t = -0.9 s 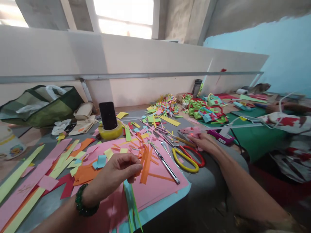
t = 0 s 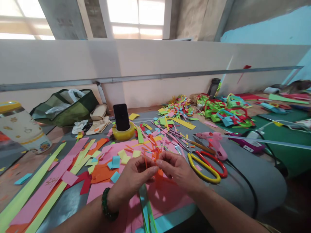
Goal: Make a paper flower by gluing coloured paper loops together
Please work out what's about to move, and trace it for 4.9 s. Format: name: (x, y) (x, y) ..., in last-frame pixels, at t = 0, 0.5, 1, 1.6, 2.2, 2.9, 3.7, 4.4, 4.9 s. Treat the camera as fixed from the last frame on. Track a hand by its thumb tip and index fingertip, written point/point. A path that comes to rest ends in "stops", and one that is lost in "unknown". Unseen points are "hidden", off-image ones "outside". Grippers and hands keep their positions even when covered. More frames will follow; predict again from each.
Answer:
looped orange paper strip: (152, 160) (153, 158) (155, 160) (155, 160) (154, 161) (154, 161) (157, 166) (155, 162) (155, 161)
left hand: (161, 166)/(158, 168) (154, 159)/(151, 158) (158, 163)/(154, 168) (158, 163)/(153, 170) (158, 164)/(156, 167) (157, 164)/(153, 169) (155, 174)/(156, 178) (155, 162)/(155, 165) (146, 154)/(152, 166)
right hand: (156, 159)/(160, 165) (156, 157)/(159, 160) (155, 160)/(157, 163) (156, 162)/(157, 164) (154, 162)/(156, 164) (154, 163)/(156, 166) (161, 170)/(159, 159) (157, 162)/(156, 160) (167, 160)/(162, 160)

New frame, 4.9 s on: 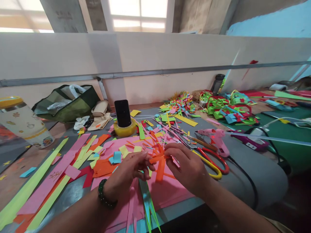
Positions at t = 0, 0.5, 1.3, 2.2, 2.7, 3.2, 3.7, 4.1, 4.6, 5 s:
looped orange paper strip: (156, 157) (145, 150) (158, 154) (158, 154) (158, 154) (158, 154) hidden hidden hidden hidden
looped orange paper strip: hidden hidden hidden hidden hidden (144, 112) (140, 138) (143, 146) (152, 153) (150, 152)
left hand: (147, 149)/(153, 162) (149, 158)/(147, 162) (150, 152)/(148, 142) (147, 149)/(149, 142) (136, 141)/(138, 139) (140, 140)/(140, 135) (146, 145)/(150, 149) (147, 150)/(152, 154) (153, 168)/(153, 171) (153, 157)/(150, 161)
right hand: (169, 156)/(164, 156) (169, 153)/(157, 148) (160, 163)/(162, 171) (149, 144)/(149, 139) (147, 142)/(147, 137) (146, 115)/(145, 120) (148, 112)/(141, 126) (148, 145)/(145, 147) (159, 153)/(153, 146) (152, 158)/(150, 148)

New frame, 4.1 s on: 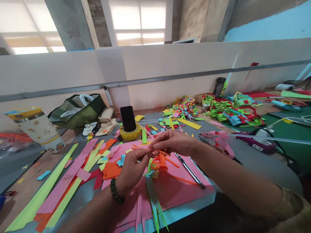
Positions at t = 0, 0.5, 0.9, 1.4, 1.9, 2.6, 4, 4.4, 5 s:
looped orange paper strip: (148, 149) (158, 155) (155, 154) (153, 153) (152, 154) (152, 150) (158, 156) (159, 157) (160, 158)
left hand: (152, 153)/(157, 156) (159, 169)/(159, 172) (158, 158)/(156, 163) (159, 157)/(156, 163) (159, 164)/(155, 164) (157, 157)/(150, 151) (160, 161)/(159, 167) (160, 163)/(160, 169) (161, 165)/(158, 173)
right hand: (153, 147)/(151, 149) (164, 154)/(158, 148) (157, 159)/(156, 151) (154, 159)/(154, 151) (154, 159)/(152, 152) (153, 162)/(161, 158) (163, 155)/(163, 154) (161, 155)/(159, 151) (160, 149)/(157, 149)

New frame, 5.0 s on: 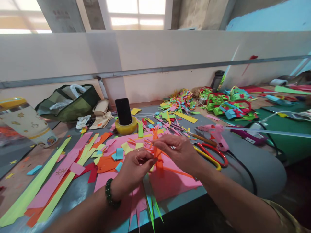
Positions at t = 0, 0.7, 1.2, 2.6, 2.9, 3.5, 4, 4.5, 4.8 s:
pink hot glue gun: (215, 131) (215, 131) (215, 131) (230, 128) (221, 144) (200, 178) (201, 178) (223, 176) (242, 126)
looped orange paper strip: (156, 151) (151, 143) (163, 170) (163, 179) (162, 179) (162, 179) (162, 179) (165, 171) (153, 152)
left hand: (157, 158)/(154, 166) (154, 152)/(155, 156) (168, 173)/(167, 174) (166, 182)/(164, 172) (166, 180)/(163, 170) (165, 180)/(163, 170) (164, 180)/(163, 171) (167, 174)/(165, 163) (159, 155)/(150, 144)
right hand: (156, 142)/(153, 142) (151, 156)/(150, 163) (175, 178)/(175, 185) (219, 137)/(232, 145) unknown

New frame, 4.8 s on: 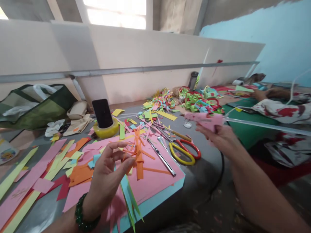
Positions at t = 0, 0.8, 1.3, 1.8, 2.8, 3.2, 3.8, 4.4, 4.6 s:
pink hot glue gun: (208, 121) (188, 126) stops
looped orange paper strip: (129, 154) (128, 150) (131, 155) (137, 155) stops
left hand: (134, 156)/(126, 146) (135, 152)/(129, 147) (137, 158)/(132, 152) (135, 154)/(137, 157) (138, 157)/(137, 164) (136, 154)/(134, 163) (135, 154)/(133, 164) (136, 154)/(135, 163) (138, 157)/(136, 162)
right hand: (196, 128)/(202, 135) (162, 160)/(163, 166) (136, 159)/(140, 163) (139, 156)/(142, 159) (139, 159)/(141, 162) (137, 159)/(140, 163) (135, 160)/(138, 163) stops

